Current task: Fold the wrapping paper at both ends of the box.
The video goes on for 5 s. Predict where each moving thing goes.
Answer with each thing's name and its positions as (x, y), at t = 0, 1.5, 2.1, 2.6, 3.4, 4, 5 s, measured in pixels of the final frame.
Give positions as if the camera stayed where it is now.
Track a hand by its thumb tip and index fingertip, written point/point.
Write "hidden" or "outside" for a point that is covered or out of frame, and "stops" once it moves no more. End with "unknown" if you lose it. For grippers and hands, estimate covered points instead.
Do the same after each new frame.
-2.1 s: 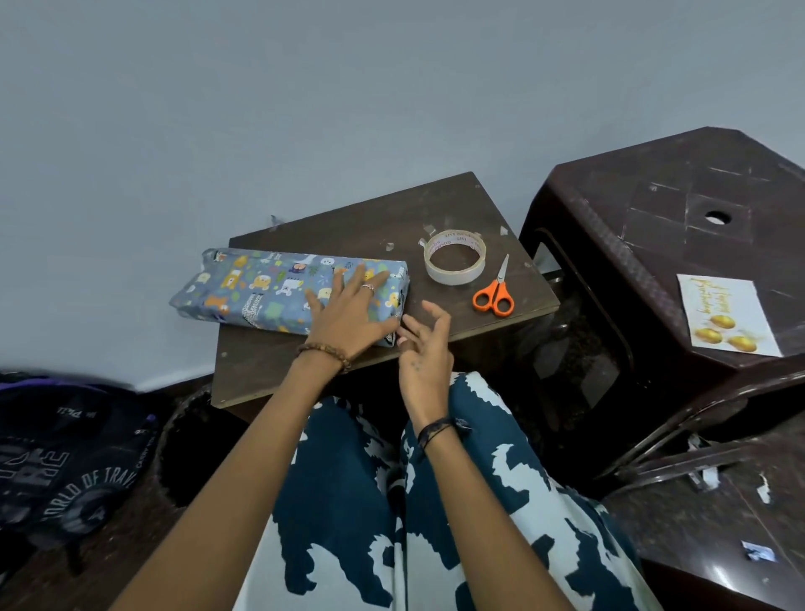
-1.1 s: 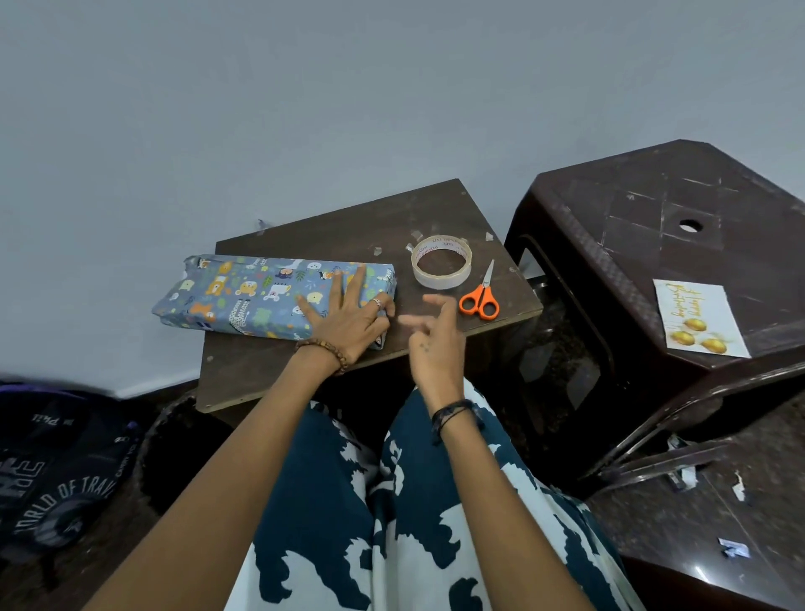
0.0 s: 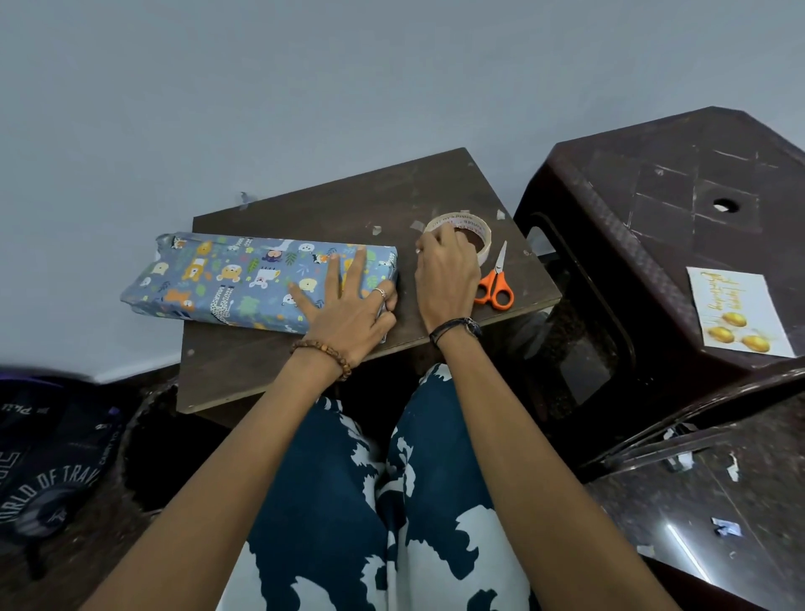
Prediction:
box wrapped in blue animal-print paper: (262, 282) (269, 283) (269, 283) (270, 283) (271, 283) (270, 287) (276, 254)
left hand: (388, 305)/(390, 286) (386, 300)/(395, 285) (387, 310)/(394, 292) (388, 310)/(393, 299) (394, 308)/(392, 291) (364, 280)/(363, 241) (326, 286)/(307, 306)
right hand: (431, 266)/(425, 259) (388, 312)/(420, 317) (392, 306)/(422, 305) (398, 309)/(424, 294) (411, 316)/(421, 302) (429, 308)/(438, 284) (356, 335)/(393, 268)

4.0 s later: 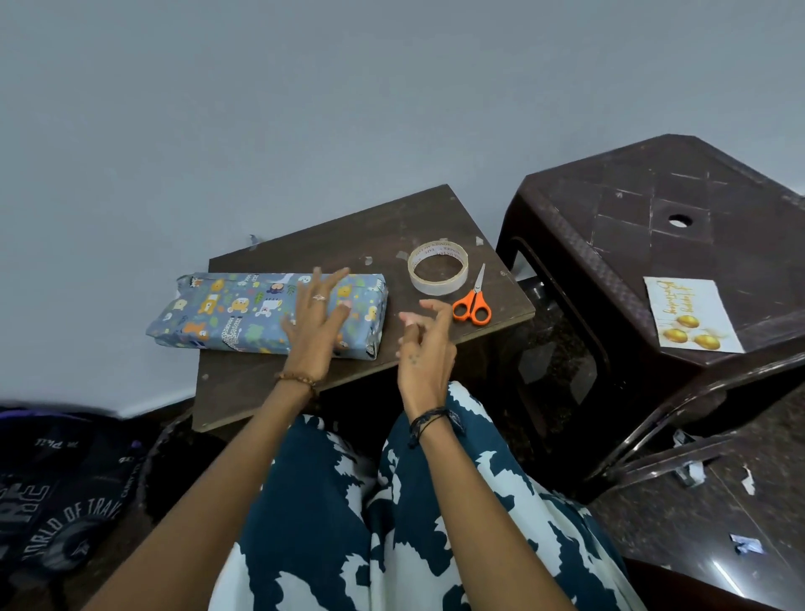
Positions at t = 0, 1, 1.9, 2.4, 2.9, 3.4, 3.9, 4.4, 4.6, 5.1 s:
box wrapped in blue animal-print paper: (269, 312) (277, 285) (245, 198) (272, 210) (355, 191) (291, 256) (303, 301) stops
left hand: (351, 303)/(350, 269) (322, 311)/(306, 330) (263, 319)/(256, 274) (271, 194)/(242, 148) (324, 212)/(187, 197) (300, 278)/(251, 239) (299, 329)/(290, 314) (324, 380)/(290, 344) (307, 393)/(301, 348) (303, 380)/(304, 359)
right hand: (412, 325)/(418, 303) (348, 353)/(380, 292) (315, 206)/(354, 169) (287, 242)/(333, 174) (395, 219)/(464, 175) (402, 274)/(404, 262) (385, 359)/(360, 332) (369, 347)/(363, 329) (377, 344)/(367, 325) (390, 337)/(384, 317)

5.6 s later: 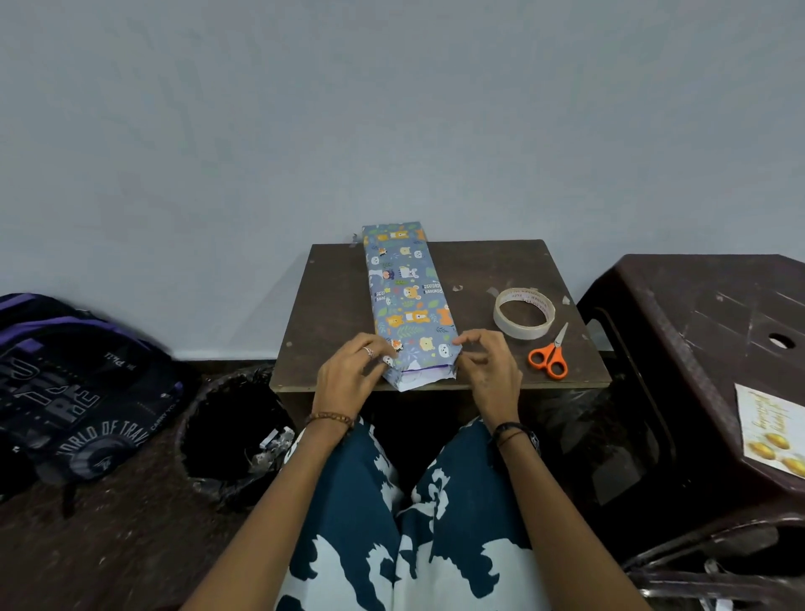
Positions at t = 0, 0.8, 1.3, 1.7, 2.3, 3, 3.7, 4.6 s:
box wrapped in blue animal-print paper: (406, 299) (408, 295) (411, 290) (410, 290) (411, 289) (411, 287) (411, 282) (411, 279)
left hand: (383, 365)/(395, 356) (385, 362)/(397, 358) (376, 356)/(390, 353) (386, 366)/(389, 365) (395, 365)/(385, 365) (391, 356)/(382, 364) (436, 344)/(427, 347) (437, 344)/(431, 340)
right hand: (458, 353)/(453, 344) (460, 355)/(448, 351) (441, 349)/(456, 345) (444, 347)/(446, 335) (451, 350)/(442, 349) (447, 367)/(444, 361) (452, 358)/(445, 352) (454, 351)/(448, 328)

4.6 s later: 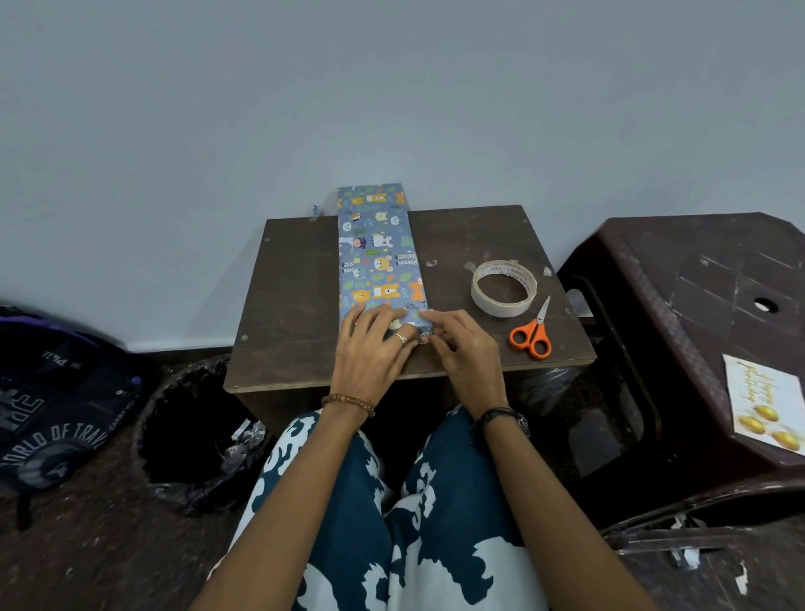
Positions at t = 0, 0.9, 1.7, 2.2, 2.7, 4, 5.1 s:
left hand: (411, 330)/(404, 325) (414, 349)/(405, 346) (417, 352)/(421, 351) (409, 353)/(424, 349) (397, 345)/(403, 336) (396, 336)/(406, 334) (412, 337)/(401, 333)
right hand: (430, 336)/(422, 311) (432, 343)/(432, 341) (444, 336)/(441, 341) (449, 346)/(437, 339) (440, 351)/(430, 341) (431, 358)/(422, 346) (429, 339)/(426, 343)

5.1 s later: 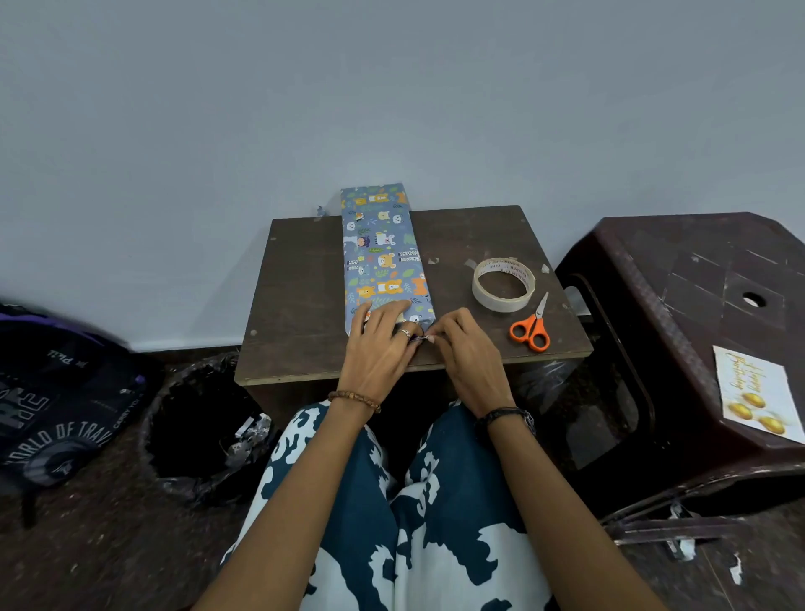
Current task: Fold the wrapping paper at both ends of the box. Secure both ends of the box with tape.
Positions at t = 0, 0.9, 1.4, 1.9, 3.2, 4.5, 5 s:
roll of clear tape: (503, 283) (503, 283) (503, 283) (503, 283) (488, 275) (472, 277) (474, 279)
left hand: (416, 331)/(405, 327) (412, 326)/(410, 324) (416, 325)/(409, 324) (417, 327)/(411, 310) stops
right hand: (432, 332)/(429, 337) (436, 329)/(433, 333) (437, 342)/(434, 309) (432, 335)/(429, 313) (486, 294)/(487, 278) (463, 312)/(458, 307) (442, 344)/(467, 293)

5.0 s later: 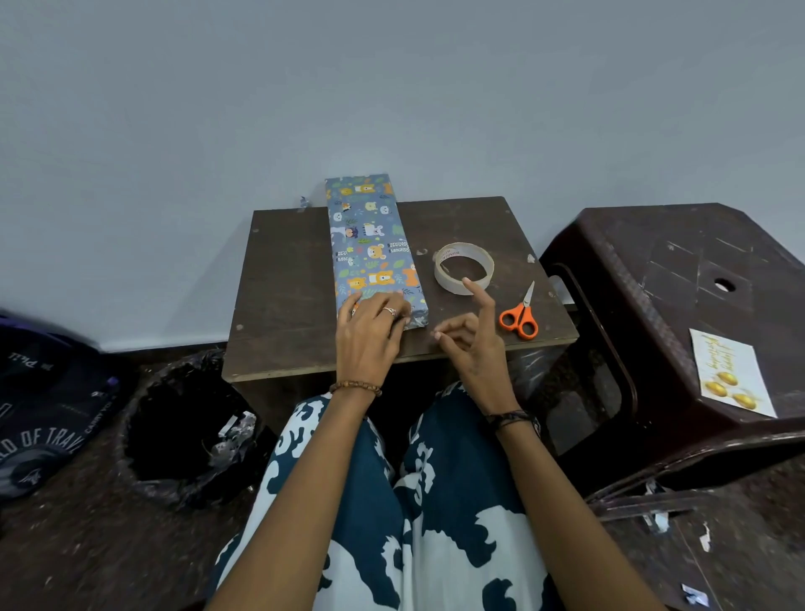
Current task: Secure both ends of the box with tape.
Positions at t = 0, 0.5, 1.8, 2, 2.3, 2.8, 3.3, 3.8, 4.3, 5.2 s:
left hand: (400, 314)/(404, 307) (390, 326)/(403, 320) (404, 316)/(401, 313) (405, 315)/(399, 315) (404, 312)/(398, 316) (405, 314)/(399, 314) (403, 313)/(396, 311) (407, 312)/(395, 315) (403, 307)/(390, 296) (358, 310)/(372, 304)
right hand: (435, 334)/(459, 282) (431, 332)/(436, 278) (428, 331)/(438, 273) (428, 326)/(451, 271) (433, 328)/(442, 271) (427, 319)/(439, 270) (426, 318)/(438, 276) (426, 316)/(438, 283) (424, 317)/(437, 286) (435, 325)/(433, 297)

